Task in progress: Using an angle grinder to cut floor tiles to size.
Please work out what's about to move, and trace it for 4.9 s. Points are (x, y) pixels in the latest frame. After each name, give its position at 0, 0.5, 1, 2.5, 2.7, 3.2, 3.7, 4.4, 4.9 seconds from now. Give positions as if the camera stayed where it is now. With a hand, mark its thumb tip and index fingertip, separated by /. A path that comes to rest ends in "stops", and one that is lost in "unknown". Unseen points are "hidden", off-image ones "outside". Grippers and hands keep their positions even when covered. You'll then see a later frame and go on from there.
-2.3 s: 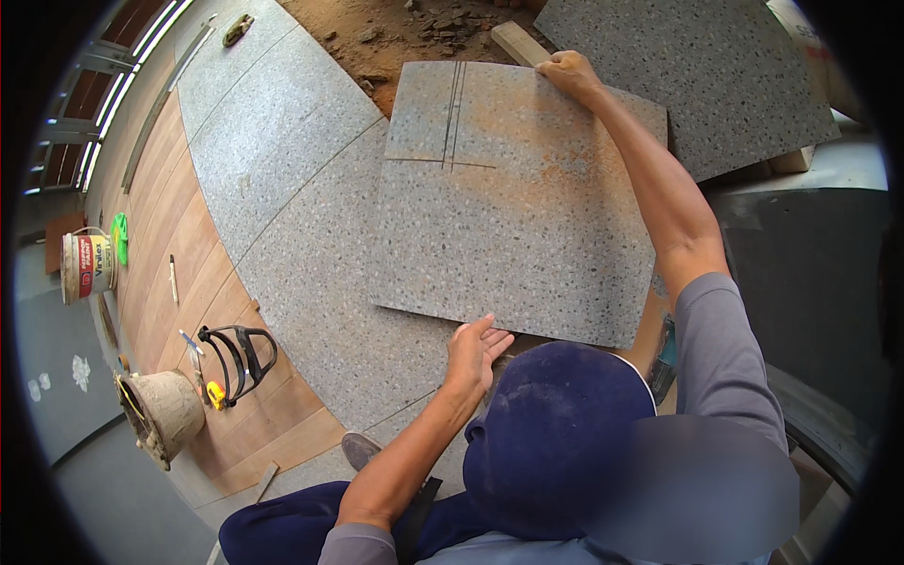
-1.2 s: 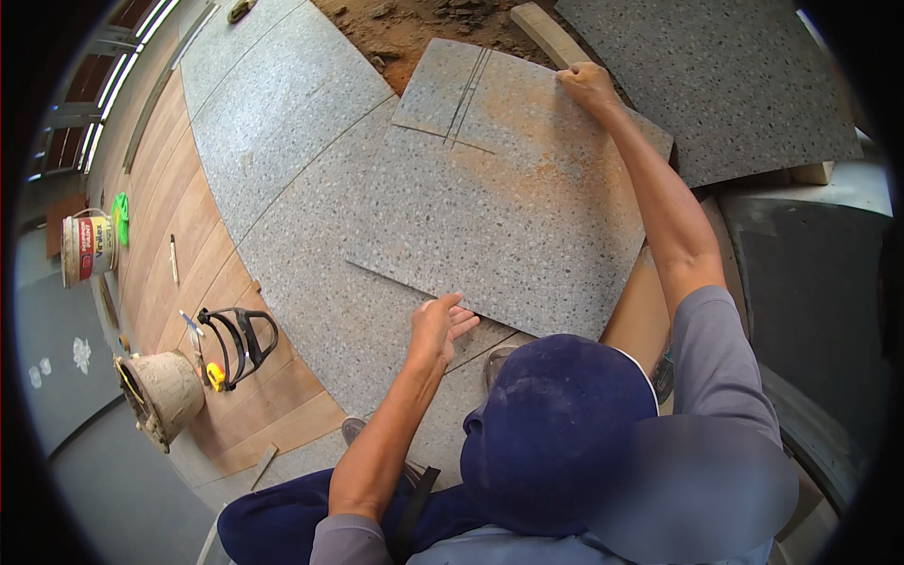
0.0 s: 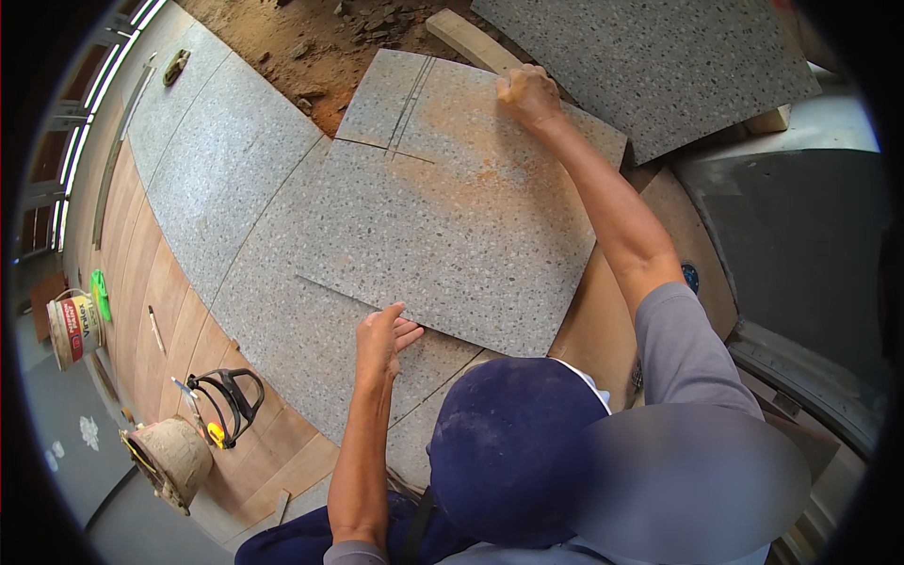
teal angle grinder: (688, 280) (688, 280) (684, 289) (682, 241) (660, 206) (524, 164) (386, 64) (458, 188) (460, 220)
left hand: (398, 303)/(398, 311) (395, 294)/(397, 315) (258, 312)/(251, 332) (211, 419)/(197, 417) (242, 435)/(222, 427) (210, 388)/(223, 392) (252, 261)/(355, 233) (361, 328)/(375, 308) (320, 339)/(341, 343)
right hand: (504, 83)/(514, 78) (508, 92)/(519, 80) (645, 304)/(659, 315) (676, 292)/(668, 294) (660, 266)/(653, 269) (466, 214)/(488, 216) (254, 97)/(323, 99) (483, 182)/(417, 162) (525, 247)/(421, 156)

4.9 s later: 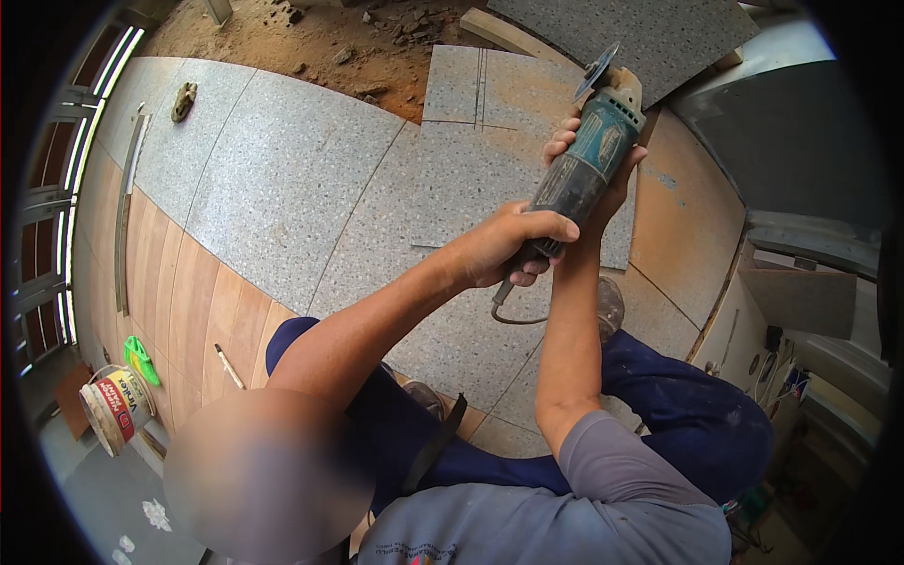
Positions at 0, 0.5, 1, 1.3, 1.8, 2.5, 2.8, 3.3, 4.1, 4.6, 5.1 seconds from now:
teal angle grinder: (593, 153) (577, 139) (584, 119) (570, 102) (517, 111) (504, 116) (496, 119) (539, 122) (524, 85) (551, 101) (540, 99)
black-framed clear face shield: (372, 394) (372, 394) (372, 394) (372, 394) (336, 398) (325, 379) (301, 381) (135, 264) (471, 196) (509, 197) (497, 196)
left hand: (569, 225)/(559, 239) (583, 225)/(566, 231) (414, 235)/(388, 220) (357, 439)/(375, 453) (379, 401)/(394, 391) (353, 414)/(362, 402) (341, 405)/(350, 398) (194, 310)/(205, 298) (478, 272)/(499, 295) (493, 264)/(504, 290) (483, 260)/(498, 281)
right hand: (653, 155)/(582, 112) (641, 136)/(555, 131) (581, 124)/(561, 123) (561, 105)/(548, 105) (513, 119)/(507, 118) (499, 125)/(496, 126) (492, 143)/(492, 145) (519, 142)/(530, 145) (507, 98)/(518, 103) (533, 113)/(542, 120) (520, 113)/(530, 120)

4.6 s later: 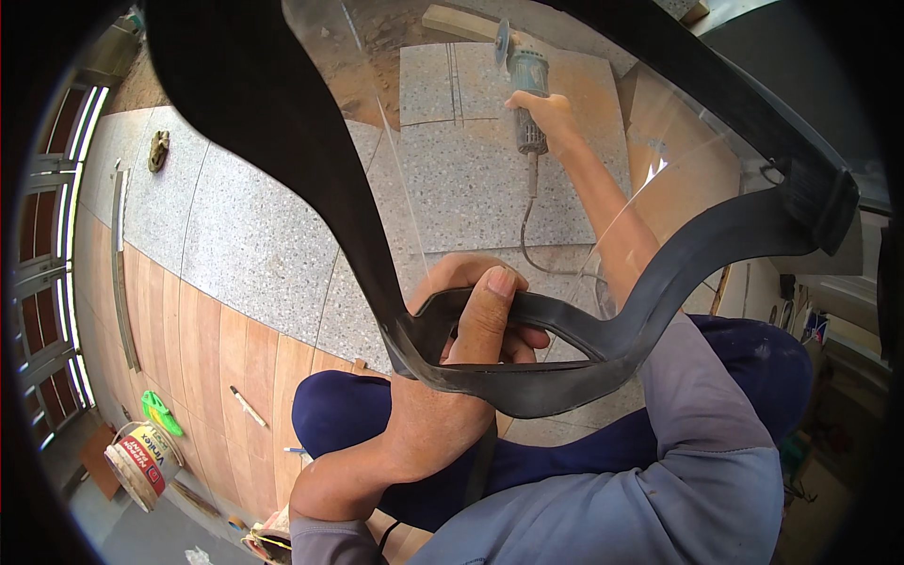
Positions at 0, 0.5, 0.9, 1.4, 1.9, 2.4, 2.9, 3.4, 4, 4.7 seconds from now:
teal angle grinder: (528, 88) (517, 87) (484, 62) (479, 62) stops
black-framed clear face shield: (508, 191) (498, 189) (464, 197) (455, 198) (451, 201) (448, 203) (451, 203) (453, 204) stops
left hand: (506, 262)/(520, 287) (494, 260)/(512, 279) (480, 267)/(499, 283) (474, 268)/(497, 287) (476, 268)/(499, 291) (473, 269)/(499, 296) unknown
right hand: (512, 103)/(523, 108) (500, 104)/(511, 110) (467, 75)/(480, 80) stops

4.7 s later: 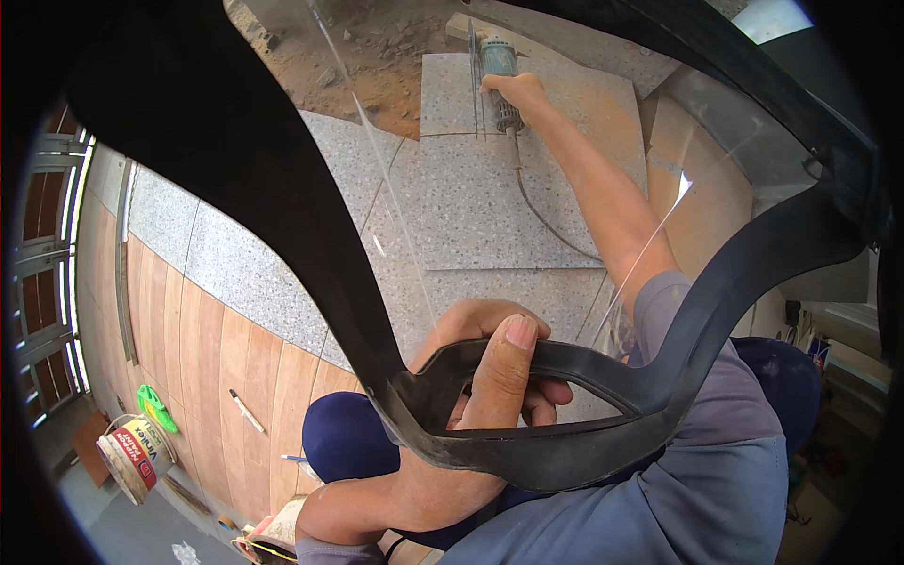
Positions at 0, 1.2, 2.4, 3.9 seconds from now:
black-framed clear face shield: (506, 233) (513, 248) (537, 249) (537, 269)
left hand: (524, 307)/(539, 330) (530, 329)/(544, 348) (541, 341)/(549, 359) (542, 368)/(551, 380)

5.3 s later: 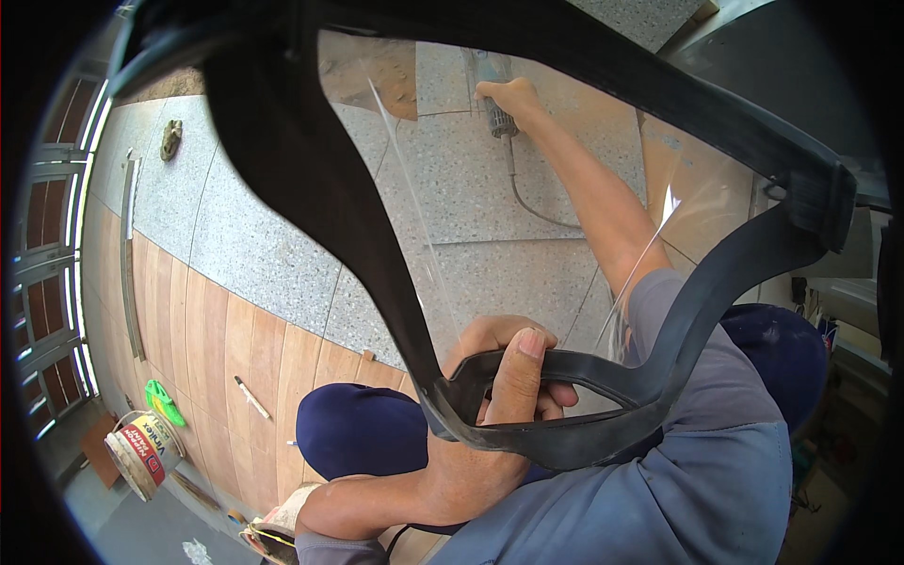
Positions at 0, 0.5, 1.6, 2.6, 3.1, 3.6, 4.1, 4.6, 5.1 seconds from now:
teal angle grinder: (494, 81) (495, 93) (495, 94) (496, 97) (497, 101) (498, 106) (499, 112) stops
black-framed clear face shield: (530, 226) (522, 238) (527, 235) (533, 235) (531, 233) (532, 234) (533, 236) (533, 245) (517, 241)
right hand: (476, 92)/(491, 94) (475, 70)/(489, 53) (476, 101)/(492, 105) (480, 112)/(495, 120) (482, 116)/(497, 123) (484, 121)/(497, 129) (485, 128)/(498, 135) (485, 135)/(501, 142) (485, 134)/(500, 143)

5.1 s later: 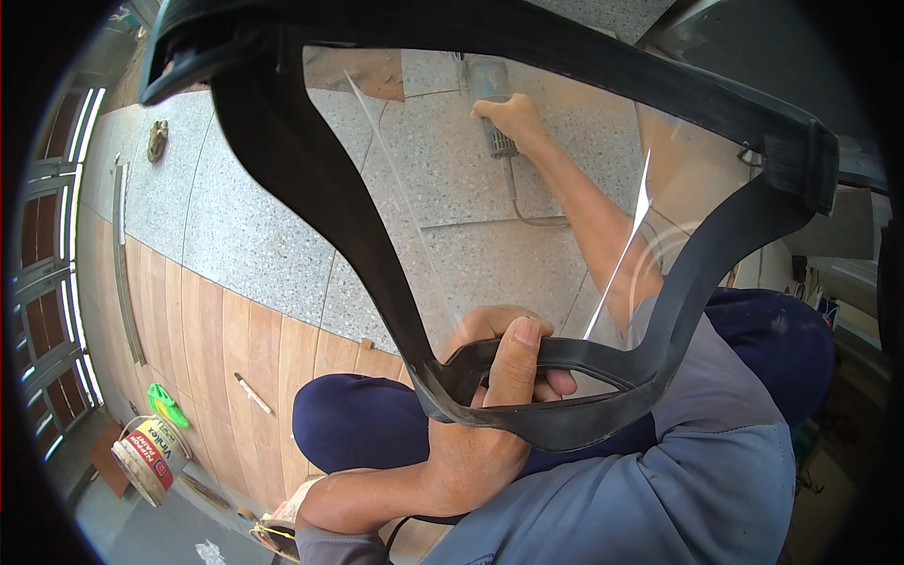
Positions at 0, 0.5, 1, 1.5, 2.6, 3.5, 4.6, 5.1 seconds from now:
teal angle grinder: (492, 96) (492, 101) (494, 105) (495, 110) (498, 119) (494, 100) (494, 94) (495, 108)
right hand: (477, 112)/(493, 120) (479, 118)/(495, 123) (479, 120)/(495, 129) (481, 127)/(497, 132) (485, 137)/(501, 140) (480, 115)/(493, 123) (481, 111)/(494, 119) (483, 126)/(495, 134)

